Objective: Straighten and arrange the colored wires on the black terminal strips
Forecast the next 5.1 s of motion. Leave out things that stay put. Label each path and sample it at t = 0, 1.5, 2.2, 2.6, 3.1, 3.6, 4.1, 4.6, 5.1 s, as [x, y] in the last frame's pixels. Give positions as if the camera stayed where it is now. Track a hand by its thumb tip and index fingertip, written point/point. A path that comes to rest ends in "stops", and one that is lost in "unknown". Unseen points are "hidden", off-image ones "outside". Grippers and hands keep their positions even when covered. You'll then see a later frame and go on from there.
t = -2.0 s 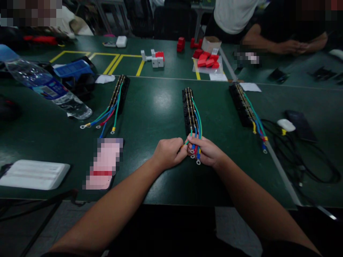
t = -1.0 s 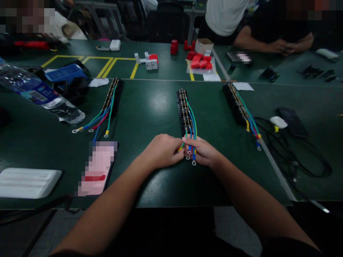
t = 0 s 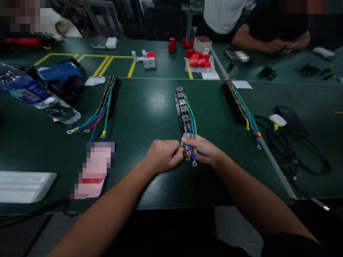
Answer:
left hand: [183, 151]/[175, 154] [176, 144]/[176, 146] [183, 146]/[180, 147] [185, 148]/[181, 151] [183, 150]/[180, 152] [189, 151]/[180, 152] [183, 148]/[179, 153] stops

